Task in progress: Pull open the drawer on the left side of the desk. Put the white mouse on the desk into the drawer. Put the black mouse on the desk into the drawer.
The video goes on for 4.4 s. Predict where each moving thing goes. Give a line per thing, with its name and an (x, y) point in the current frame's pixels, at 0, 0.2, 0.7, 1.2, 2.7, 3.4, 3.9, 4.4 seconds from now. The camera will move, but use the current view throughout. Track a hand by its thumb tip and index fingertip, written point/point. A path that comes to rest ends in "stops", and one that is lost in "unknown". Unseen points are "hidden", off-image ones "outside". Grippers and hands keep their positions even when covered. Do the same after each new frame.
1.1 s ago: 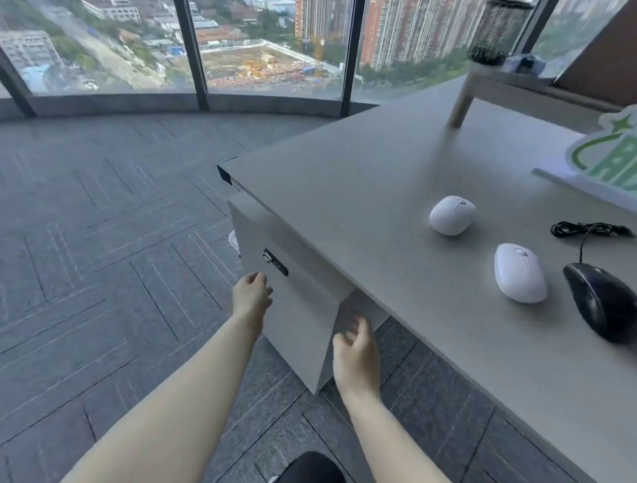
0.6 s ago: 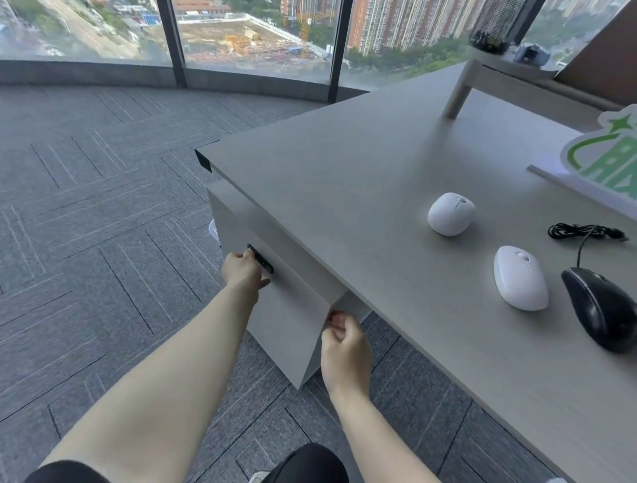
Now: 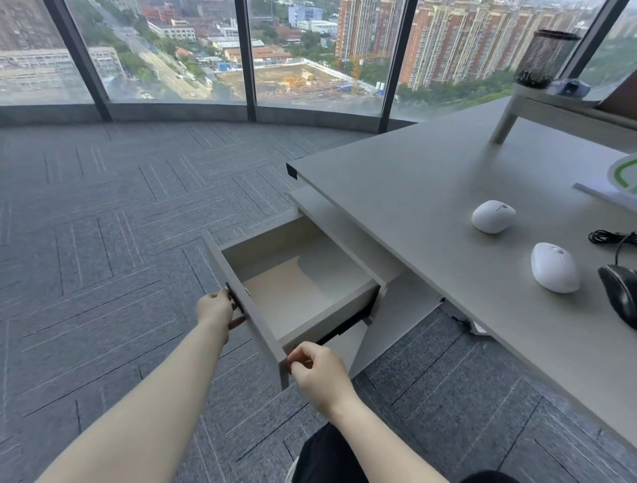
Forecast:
gray desk drawer: (291, 287) (273, 302) (259, 297) stops
rounded white mouse: (493, 216) (493, 216) (493, 216) (493, 216) (271, 277) (278, 281) stops
long white mouse: (554, 267) (554, 267) (554, 267) (554, 267) (314, 276) (327, 290) stops
black wired mouse: (621, 294) (621, 294) (621, 294) (621, 294) (621, 294) (621, 294) outside (575, 199)
left hand: (227, 291)/(234, 293) (195, 307)/(205, 307) (161, 295)/(162, 286) (473, 217)/(465, 199) (276, 281)/(266, 274) (467, 210)/(468, 198) outside/(636, 272) (596, 215)/(575, 174)
right hand: (296, 366)/(288, 370) (260, 392)/(250, 396) (279, 354)/(268, 347) (525, 254)/(543, 226) (307, 292)/(306, 273) (553, 222)/(539, 201) outside outside

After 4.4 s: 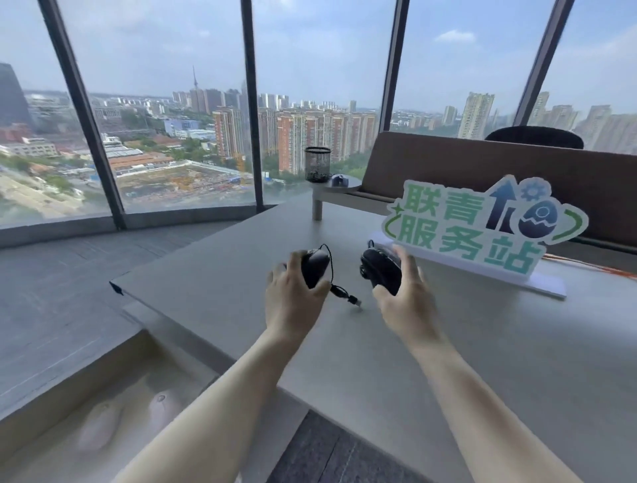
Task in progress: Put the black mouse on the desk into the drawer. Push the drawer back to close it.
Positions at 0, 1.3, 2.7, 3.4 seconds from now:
gray desk drawer: (110, 418) (110, 418) (92, 431) (159, 372)
black wired mouse: (314, 268) (50, 478) (70, 464) (70, 464)
black wired mouse: (381, 270) (89, 463) (117, 441) hidden
left hand: (322, 278)/(306, 252) outside/(40, 478) outside/(37, 478) (155, 399)/(160, 375)
right hand: (379, 286)/(391, 244) (96, 477)/(110, 441) outside (184, 416)/(230, 381)

